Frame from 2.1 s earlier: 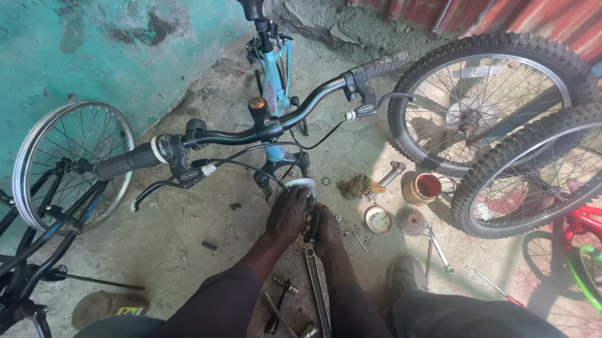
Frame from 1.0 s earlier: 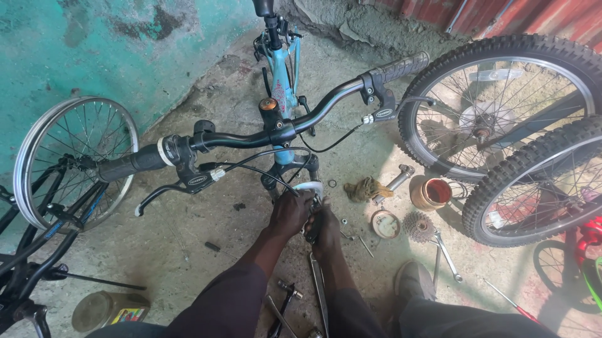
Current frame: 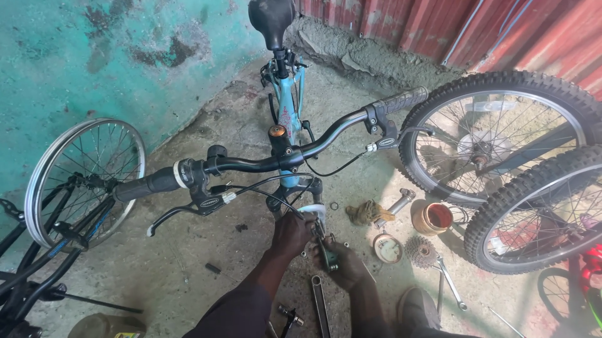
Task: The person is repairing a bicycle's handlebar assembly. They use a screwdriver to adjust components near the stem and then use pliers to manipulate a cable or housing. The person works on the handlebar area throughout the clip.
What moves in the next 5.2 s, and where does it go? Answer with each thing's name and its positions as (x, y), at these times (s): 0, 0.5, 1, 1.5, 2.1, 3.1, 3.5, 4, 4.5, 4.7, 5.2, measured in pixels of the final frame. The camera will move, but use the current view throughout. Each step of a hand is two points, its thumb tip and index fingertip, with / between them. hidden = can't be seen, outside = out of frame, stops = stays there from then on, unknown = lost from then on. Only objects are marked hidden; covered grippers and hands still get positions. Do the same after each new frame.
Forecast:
folding hex key multi-tool: (328, 255) (334, 249) (330, 251) (335, 243) (347, 246) (342, 228) (344, 230) (341, 228) stops
left hand: (311, 225)/(316, 217) (313, 223)/(317, 217) (310, 223)/(317, 218) (314, 225)/(315, 222) (310, 222)/(311, 223) (315, 227)/(330, 205) (317, 222)/(328, 208) (317, 220)/(329, 210) (306, 242)/(308, 228) (279, 241)/(275, 244) (279, 234)/(278, 230)
right hand: (324, 242)/(316, 243) (330, 239)/(330, 253) (332, 236)/(315, 236) (320, 236)/(324, 229) (343, 229)/(338, 241) (331, 216)/(330, 216) (334, 216)/(332, 221) (331, 217)/(329, 217) (332, 222)/(325, 226) stops

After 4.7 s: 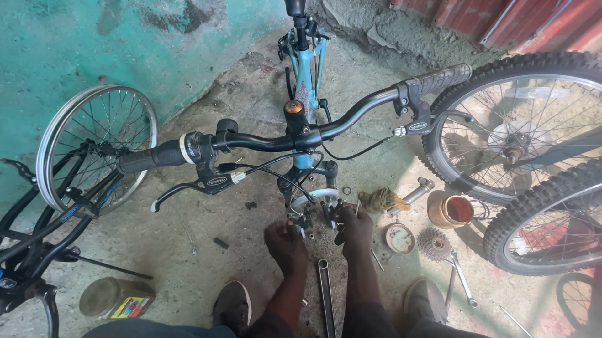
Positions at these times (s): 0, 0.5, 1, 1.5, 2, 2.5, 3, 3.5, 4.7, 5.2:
folding hex key multi-tool: (356, 216) (355, 214) (354, 212) (356, 214) (354, 220) (345, 289) (340, 265) stops
left hand: (288, 223)/(284, 225) (288, 215)/(288, 212) (290, 216)/(288, 211) (337, 208)/(344, 192) (332, 210)/(336, 198) (294, 277)/(296, 280) (291, 254)/(298, 253) (326, 208)/(330, 196) (325, 203)/(343, 195) (326, 203)/(344, 196)
right hand: (344, 206)/(339, 210) (343, 204)/(339, 208) (342, 205)/(337, 209) (344, 203)/(339, 209) (342, 211)/(342, 212) (355, 275)/(355, 283) (356, 227)/(354, 229) (344, 199)/(339, 197) (335, 202)/(337, 207) (344, 204)/(336, 211)

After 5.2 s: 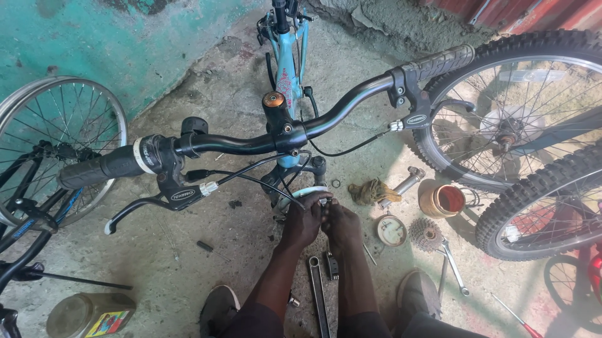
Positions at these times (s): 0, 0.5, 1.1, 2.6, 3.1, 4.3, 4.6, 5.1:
brake cable with black housing: (270, 186) (270, 186) (270, 186) (270, 186) (274, 188) (304, 179) outside hidden
curved metal cable guide with rubber boot: hidden hidden hidden (297, 206) (300, 206) (314, 222) (315, 246) outside
left hand: (316, 203)/(335, 195) (316, 201)/(335, 194) (318, 201)/(335, 193) (283, 217)/(274, 210) (268, 213)/(271, 215) (295, 257)/(293, 251) (315, 337)/(326, 298) outside
right hand: (335, 203)/(326, 210) (330, 201)/(331, 206) (332, 201)/(328, 211) (342, 206)/(336, 214) (279, 226)/(285, 215) (315, 282)/(309, 286) outside outside

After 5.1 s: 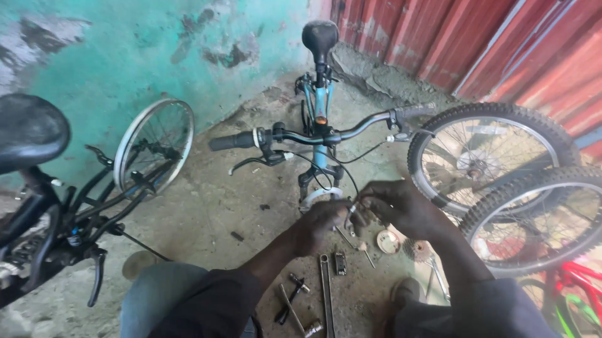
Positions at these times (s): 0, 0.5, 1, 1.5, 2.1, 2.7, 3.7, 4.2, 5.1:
brake cable with black housing: (346, 170) (328, 172) (321, 168) (346, 162) (336, 141) (311, 152) (312, 156) (308, 154) (330, 158)
curved metal cable guide with rubber boot: (352, 209) (344, 194) (324, 185) (363, 210) (356, 154) (340, 180) hidden hidden hidden
left hand: (347, 212)/(364, 227) (348, 190)/(344, 208) (330, 189)/(320, 188) (371, 226)/(366, 199) (353, 147)/(361, 166) (334, 173)/(331, 181) (295, 162)/(296, 147) (294, 158)/(294, 154) (292, 156)/(291, 154)
right hand: (362, 202)/(356, 209) (355, 198)/(353, 194) (481, 160)/(468, 163) (371, 193)/(372, 205) (365, 149)/(362, 148) (361, 182)/(357, 182) (333, 158)/(326, 142) (312, 152)/(309, 153) (338, 161)/(332, 159)

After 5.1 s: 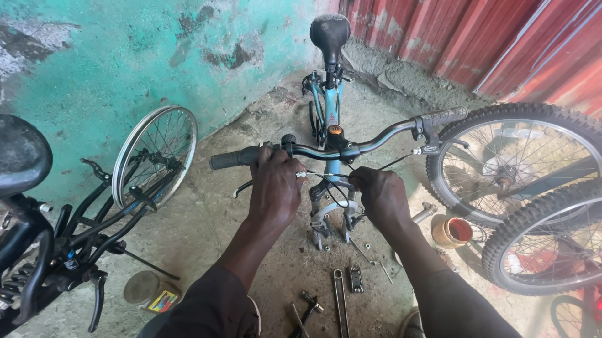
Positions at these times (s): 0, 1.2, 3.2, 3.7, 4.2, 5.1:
brake cable with black housing: (346, 177) (368, 176) (333, 191) (387, 188) (378, 229) (352, 169)
curved metal cable guide with rubber boot: hidden hidden hidden (448, 111) (396, 142) (324, 180)
left hand: (302, 176)/(302, 174) (313, 176)/(311, 181) (364, 268)/(367, 257) (368, 207)/(372, 209) (368, 262)/(376, 219) (336, 178)/(338, 171)
right hand: (355, 181)/(348, 179) (374, 179)/(370, 178) (336, 244)/(361, 246) (442, 158)/(447, 157) (388, 169)/(369, 186) (351, 182)/(354, 204)

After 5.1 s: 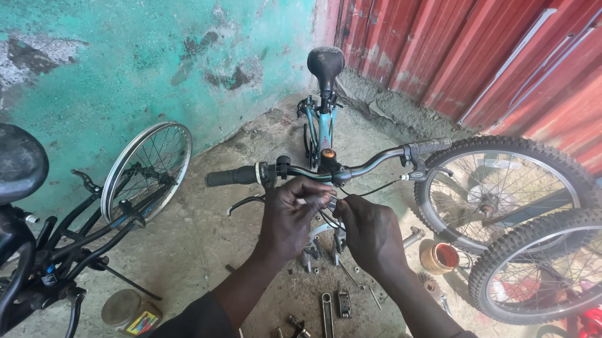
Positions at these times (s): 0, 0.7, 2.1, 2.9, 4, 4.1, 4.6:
brake cable with black housing: (341, 191) (308, 180) (299, 175) (311, 177) (350, 191) (350, 193) (356, 194)
curved metal cable guide with rubber boot: (315, 200) (328, 205) (317, 202) (320, 208) (342, 207) (343, 207) (332, 207)
left hand: (327, 199)/(329, 192) (320, 191)/(343, 190) (307, 178)/(318, 195) (319, 191)/(333, 189) (341, 207)/(336, 225) (342, 210)/(345, 219) (331, 212)/(338, 203)
right hand: (340, 203)/(343, 224) (335, 219)/(329, 227) (333, 212)/(325, 228) (325, 217)/(324, 230) (361, 197)/(363, 203) (362, 196)/(362, 202) (367, 199)/(368, 207)

